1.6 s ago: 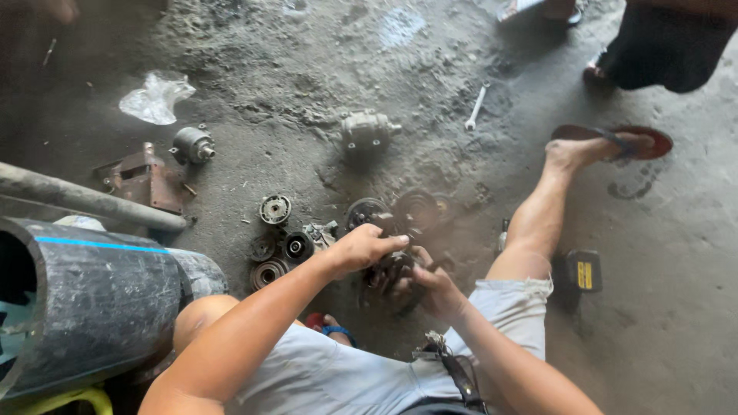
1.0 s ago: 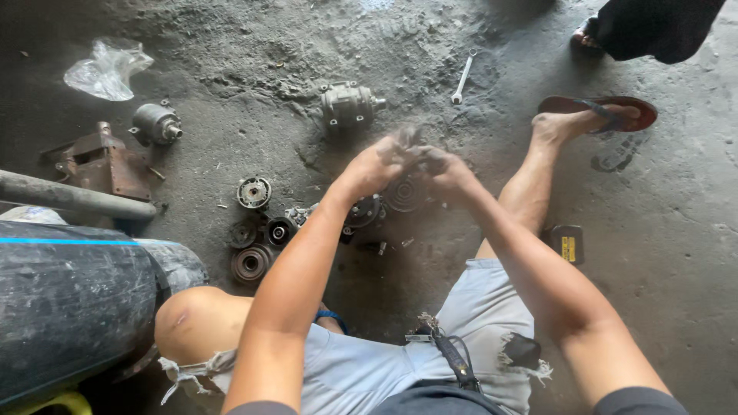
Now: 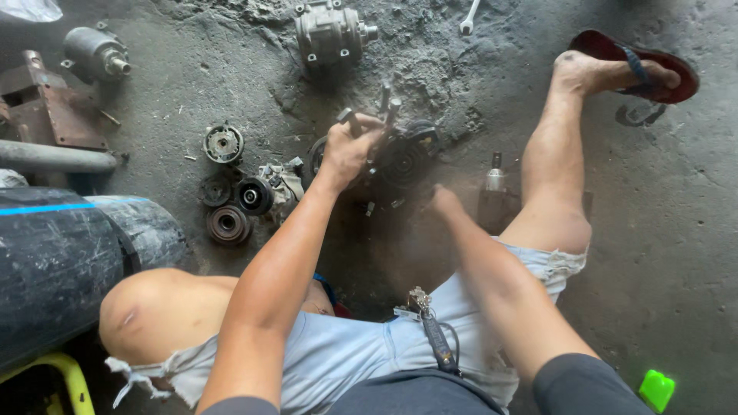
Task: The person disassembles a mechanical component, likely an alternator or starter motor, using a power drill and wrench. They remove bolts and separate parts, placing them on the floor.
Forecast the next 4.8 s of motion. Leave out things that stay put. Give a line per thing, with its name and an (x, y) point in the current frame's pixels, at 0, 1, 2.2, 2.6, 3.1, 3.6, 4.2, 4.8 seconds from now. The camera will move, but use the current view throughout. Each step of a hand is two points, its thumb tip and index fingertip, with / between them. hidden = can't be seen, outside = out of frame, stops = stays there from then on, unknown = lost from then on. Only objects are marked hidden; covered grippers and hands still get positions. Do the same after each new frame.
three-jaw gear puller: (374, 127) (347, 106) (251, 76) (255, 82) (281, 95) (288, 98) (301, 102) (326, 126)
left hand: (383, 127)/(386, 122) (341, 100)/(340, 95) (243, 75)/(242, 67) (250, 81)/(250, 74) (269, 85)/(269, 78) (276, 92)/(277, 87) (288, 95)/(288, 88) (321, 111)/(323, 106)
right hand: (416, 210)/(431, 184) (418, 196)/(419, 192) (414, 164)/(418, 148) (408, 164)/(414, 152) (415, 153)/(411, 148) (406, 167)/(406, 157) (403, 154)/(418, 166) (402, 149)/(416, 163)

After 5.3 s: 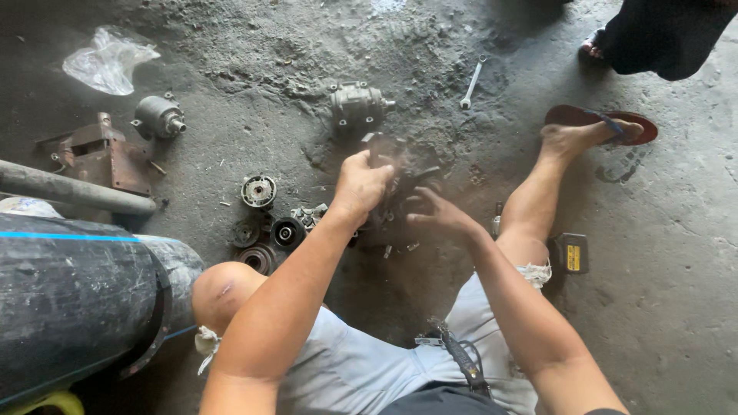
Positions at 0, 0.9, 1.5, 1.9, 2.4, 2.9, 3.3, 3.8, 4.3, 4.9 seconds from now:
three-jaw gear puller: (394, 171) (420, 174) (417, 174) (414, 174) (413, 179) (412, 178) (405, 182) stops
left hand: (393, 166)/(397, 159) (415, 193)/(416, 191) (415, 195)/(422, 187) (404, 199)/(409, 196) (401, 200)/(411, 194) (411, 196)/(407, 168) (407, 207)/(384, 177) (400, 212)/(386, 200) (401, 209)/(397, 200) (403, 217)/(394, 207)
right hand: (409, 215)/(412, 190) (421, 182)/(414, 156) (421, 182)/(411, 159) (420, 184)/(410, 163) (436, 184)/(429, 157) (427, 201)/(427, 168) (423, 169)/(423, 155) (424, 172)/(432, 171) (435, 194)/(406, 168) (429, 190)/(416, 179)

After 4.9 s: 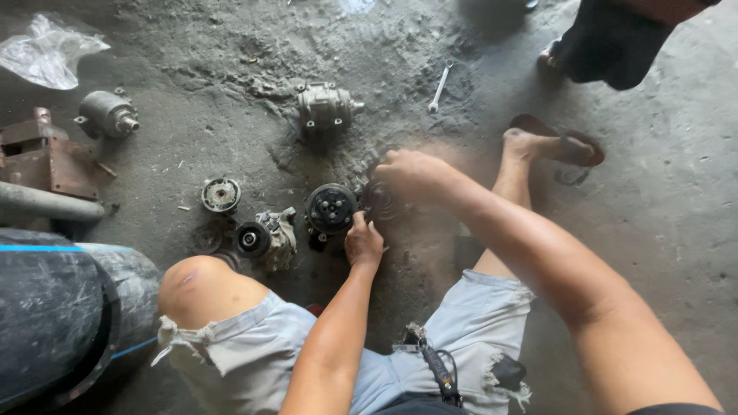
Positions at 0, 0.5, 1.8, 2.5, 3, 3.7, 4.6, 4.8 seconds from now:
three-jaw gear puller: (374, 190) (372, 189) (367, 208) (366, 206) (365, 210) (374, 205) (382, 196) (379, 197)
left hand: (372, 220)/(364, 211) (370, 219)/(365, 212) (368, 223)/(365, 216) (367, 220)/(367, 213) (365, 225)/(368, 222) (364, 223)/(365, 222) (371, 208)/(376, 195) (368, 198)/(367, 196)
right hand: (398, 193)/(384, 182) (386, 184)/(386, 182) (379, 203)/(370, 194) (371, 203)/(369, 197) (375, 205)/(376, 203) (406, 204)/(401, 190) (401, 203)/(400, 199) (400, 202)/(399, 200)

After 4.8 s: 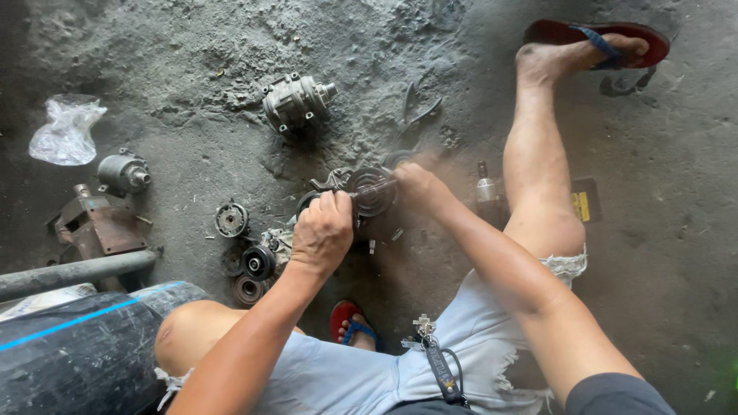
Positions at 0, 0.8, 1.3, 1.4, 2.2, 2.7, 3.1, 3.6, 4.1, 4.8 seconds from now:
three-jaw gear puller: (364, 191) (360, 193) (362, 191) (362, 193) (362, 188) (361, 188) (364, 185) (371, 184) (369, 186) (335, 191)
left hand: (341, 205)/(339, 203) (347, 204)/(328, 210) (358, 205)/(342, 190) (355, 208)/(345, 205) (352, 201)/(340, 190) (349, 194)/(331, 205) (356, 189)/(336, 199) (351, 199)/(351, 196) (362, 203)/(349, 197) (318, 179)/(314, 165)
right hand: (398, 183)/(396, 181) (393, 183)/(391, 175) (393, 180)/(391, 174) (393, 180)/(392, 175) (392, 178)/(391, 174) (392, 182)/(393, 174) (394, 181)/(392, 174) (395, 175)/(393, 176) (400, 190)/(398, 178) (353, 204)/(344, 181)

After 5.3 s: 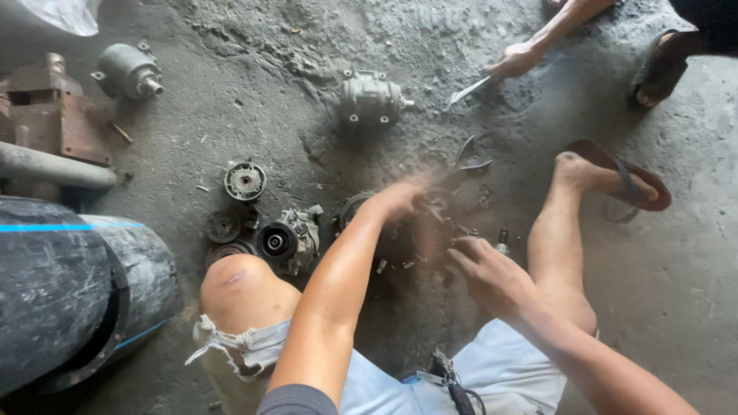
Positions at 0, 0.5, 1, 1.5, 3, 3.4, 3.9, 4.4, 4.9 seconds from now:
three-jaw gear puller: (436, 217) (432, 220) (429, 229) (434, 231) (432, 231) (425, 226) (416, 209) stops
silver combination wrench: hidden hidden hidden hidden (534, 190) (566, 236) (498, 215) (492, 189) (490, 227)
left hand: (420, 207)/(449, 184) (414, 214)/(423, 202) (418, 240)/(432, 205) (317, 153)/(301, 129) (425, 269)/(416, 189) (440, 263)/(416, 197) (420, 232)/(407, 169) (429, 185)/(427, 195) (424, 227)/(410, 167)
right hand: (470, 271)/(447, 254) (450, 261)/(453, 249) (546, 196)/(537, 207) (605, 148)/(584, 159) (528, 191)/(513, 188) (562, 228)/(549, 223) (500, 213)/(485, 207) (494, 181)/(481, 180) (490, 219)/(480, 209)

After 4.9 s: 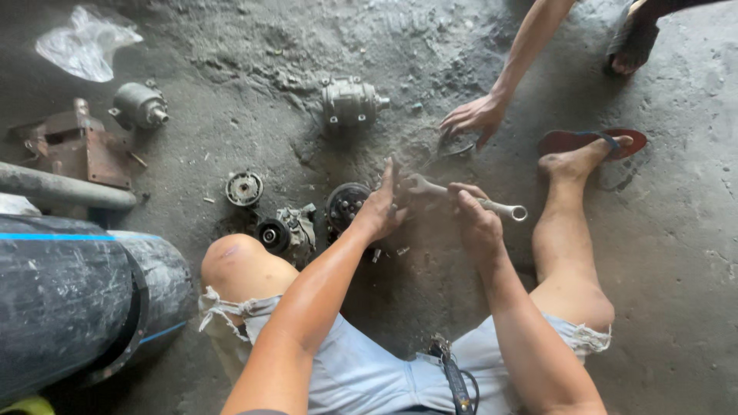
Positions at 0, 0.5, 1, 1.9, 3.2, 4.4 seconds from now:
three-jaw gear puller: (399, 191) (395, 188) (394, 193) (415, 155) (390, 200) (388, 188)
silver combination wrench: (465, 199) (459, 205) (421, 233) (481, 239) (445, 234) (445, 234)
dark snap-ring pliers: (452, 145) (452, 145) (452, 145) (452, 145) (488, 134) (429, 262)
left hand: (408, 210)/(386, 155) (415, 194)/(390, 155) (400, 175)/(388, 175) (432, 173)/(420, 114) (402, 206)/(378, 163) (388, 203)/(377, 165)
right hand: (463, 193)/(454, 185) (457, 197)/(449, 188) (407, 225)/(414, 211) (494, 258)/(469, 234) (468, 117)/(460, 130) (383, 193)/(413, 189)

